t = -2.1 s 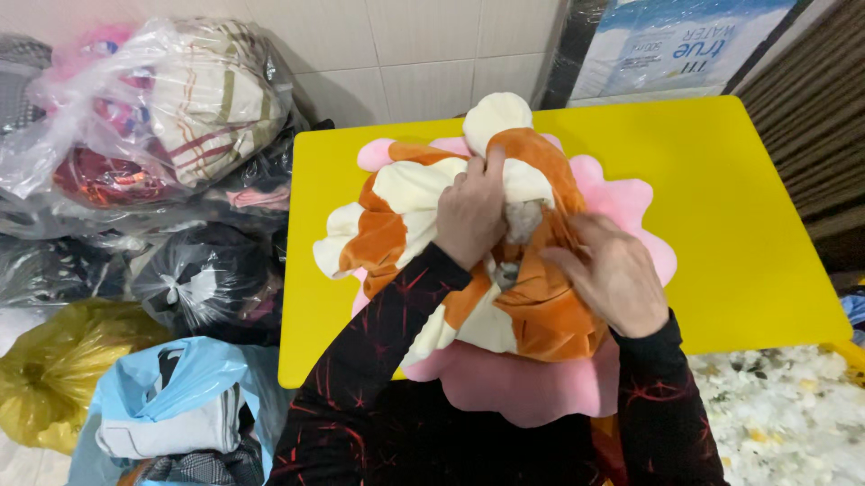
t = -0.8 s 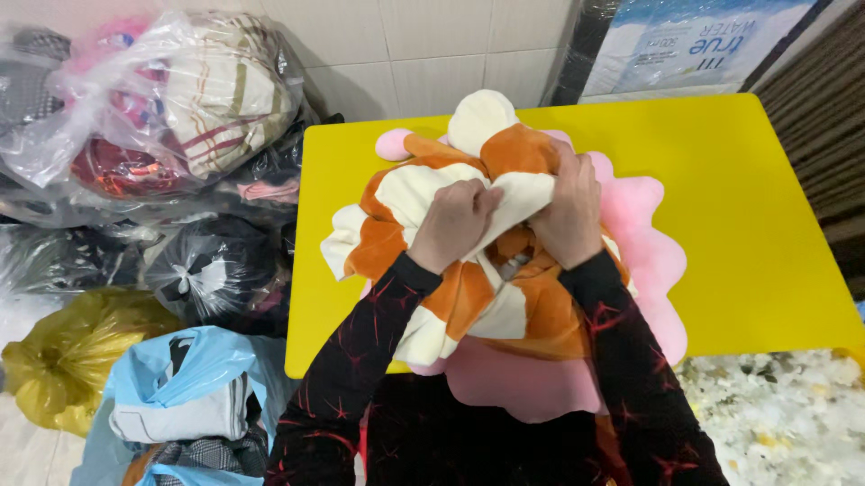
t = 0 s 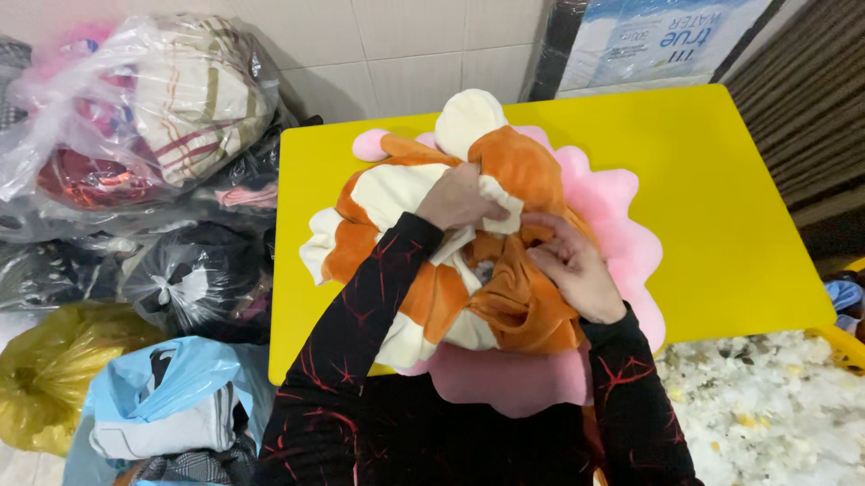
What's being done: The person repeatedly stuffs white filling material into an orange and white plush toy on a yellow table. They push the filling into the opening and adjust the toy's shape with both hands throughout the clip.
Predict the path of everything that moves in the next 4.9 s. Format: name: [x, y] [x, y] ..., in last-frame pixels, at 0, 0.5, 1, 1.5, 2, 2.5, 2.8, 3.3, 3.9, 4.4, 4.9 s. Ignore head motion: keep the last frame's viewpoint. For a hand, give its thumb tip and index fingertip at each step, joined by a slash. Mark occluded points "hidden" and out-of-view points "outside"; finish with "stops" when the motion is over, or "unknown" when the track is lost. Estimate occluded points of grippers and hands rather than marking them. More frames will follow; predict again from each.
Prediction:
left hand: [508, 221]/[505, 181] [496, 220]/[503, 163] [477, 189]/[488, 185] [470, 178]/[498, 184] [481, 186]/[489, 187] [491, 188]/[492, 179] [501, 221]/[497, 213] [493, 198]/[501, 183] [503, 227]/[504, 221] [503, 197]/[509, 165] [480, 188]/[486, 194]
right hand: [532, 256]/[524, 226] [534, 204]/[534, 177] [496, 211]/[525, 172] [510, 184]/[529, 186] [500, 237]/[509, 220] [515, 216]/[516, 193] [547, 193]/[549, 194] [522, 224]/[519, 197] [543, 178]/[539, 173] [534, 187]/[530, 182] [512, 196]/[513, 185]

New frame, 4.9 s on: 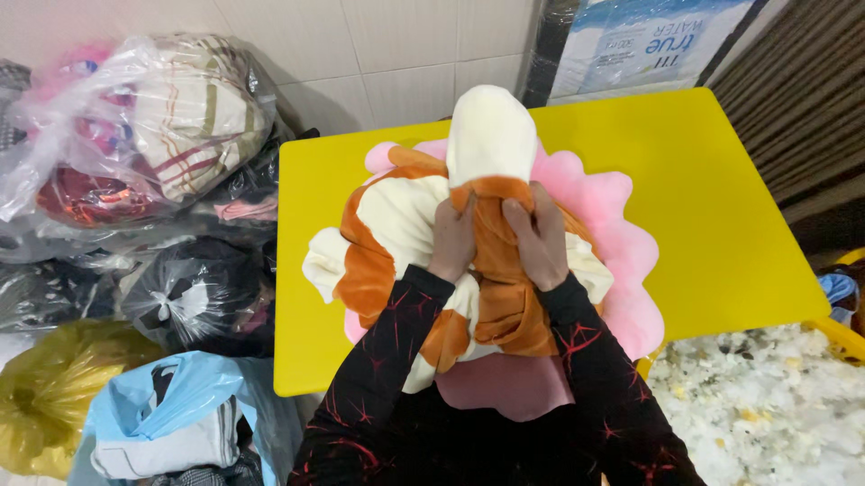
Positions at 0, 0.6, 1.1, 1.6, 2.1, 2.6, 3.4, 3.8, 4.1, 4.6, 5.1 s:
left hand: [474, 196]/[480, 201] [490, 189]/[493, 178] [498, 209]/[502, 183] [499, 198]/[500, 186] [509, 211]/[515, 184] [502, 170]/[508, 142] [511, 194]/[518, 187] [494, 183]/[496, 175] [488, 162]/[483, 158] [492, 214]/[469, 157] [476, 222]/[462, 169]
right hand: [506, 203]/[506, 192] [514, 181]/[515, 168] [534, 187]/[545, 162] [513, 209]/[527, 196] [537, 186]/[540, 161] [527, 193]/[533, 175] [531, 162]/[539, 144] [512, 215]/[507, 179] [502, 184]/[507, 175] [488, 213]/[505, 155] [476, 222]/[480, 177]

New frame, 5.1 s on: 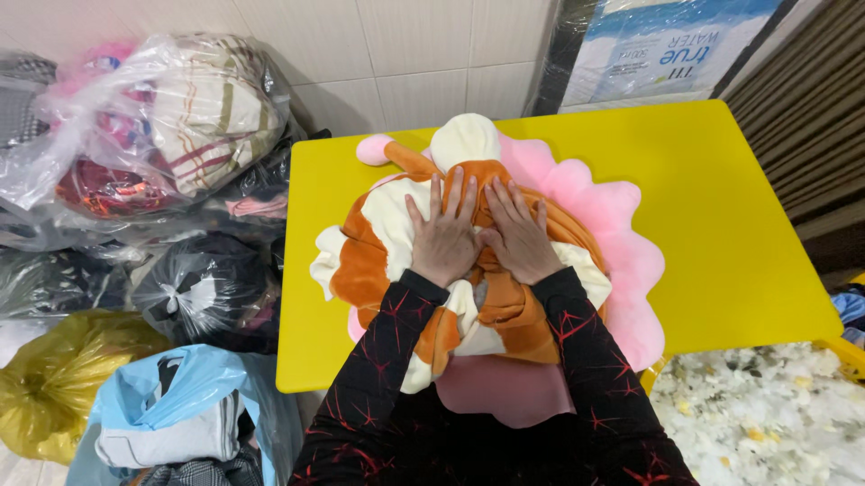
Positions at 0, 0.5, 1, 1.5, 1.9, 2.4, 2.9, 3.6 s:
left hand: [484, 232]/[471, 180] [480, 229]/[471, 178] [474, 239]/[450, 220] [468, 224]/[462, 204] [493, 214]/[472, 187] [470, 207]/[473, 204] [497, 209]/[495, 188] [525, 206]/[512, 195]
right hand: [484, 233]/[489, 188] [481, 229]/[489, 187] [502, 237]/[517, 175] [516, 237]/[524, 210] [514, 256]/[521, 185] [502, 203]/[494, 201] [529, 204]/[520, 188] [536, 177]/[542, 179]

